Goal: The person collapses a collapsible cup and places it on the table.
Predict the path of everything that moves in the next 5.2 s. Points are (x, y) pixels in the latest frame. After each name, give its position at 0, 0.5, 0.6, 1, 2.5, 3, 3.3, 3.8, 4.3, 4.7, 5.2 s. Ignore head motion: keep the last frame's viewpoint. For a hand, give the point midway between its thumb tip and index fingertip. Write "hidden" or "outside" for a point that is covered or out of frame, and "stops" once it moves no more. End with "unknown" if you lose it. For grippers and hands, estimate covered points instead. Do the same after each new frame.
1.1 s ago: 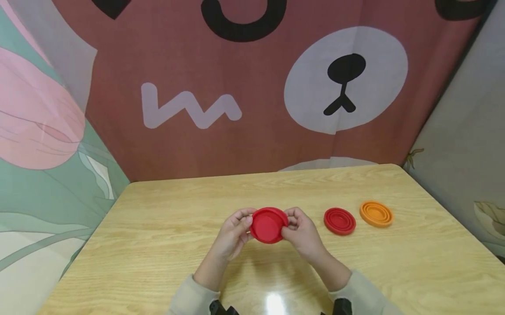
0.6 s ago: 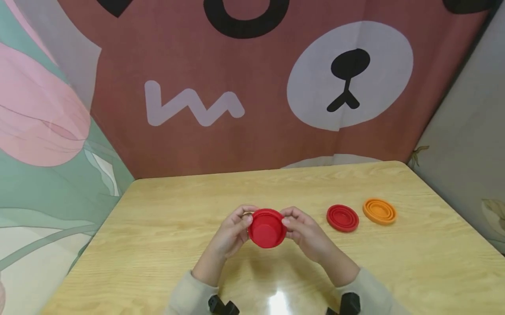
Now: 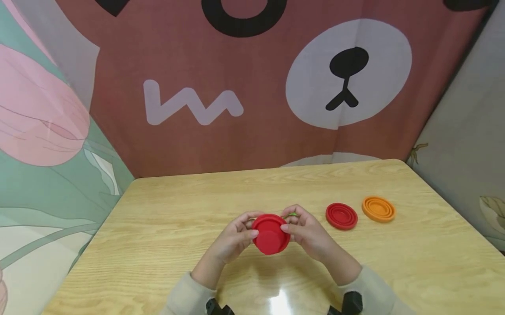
red collapsible cup: (271, 234) (272, 244) (273, 244) (275, 245) (269, 231) (268, 236) (267, 228) (270, 225) stops
left hand: (264, 225) (269, 238) (270, 239) (272, 241) (263, 226) (261, 224) (259, 219) (257, 218) (257, 220) (256, 214) (262, 216)
right hand: (283, 222) (279, 239) (279, 239) (283, 242) (277, 231) (276, 233) (281, 230) (280, 227) (280, 227) (280, 219) (279, 223)

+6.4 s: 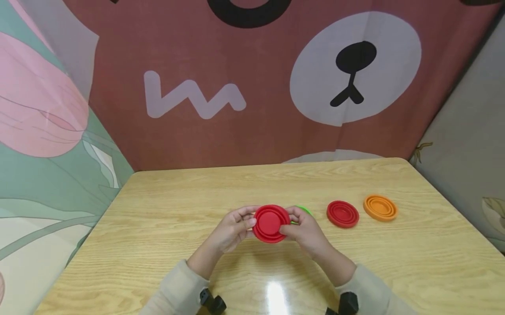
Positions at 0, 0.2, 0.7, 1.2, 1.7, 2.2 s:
red collapsible cup: (271, 224) (271, 224) (263, 228) (263, 228) (264, 224) (260, 227)
left hand: (263, 215) (263, 216) (257, 219) (256, 222) (254, 222) (249, 221)

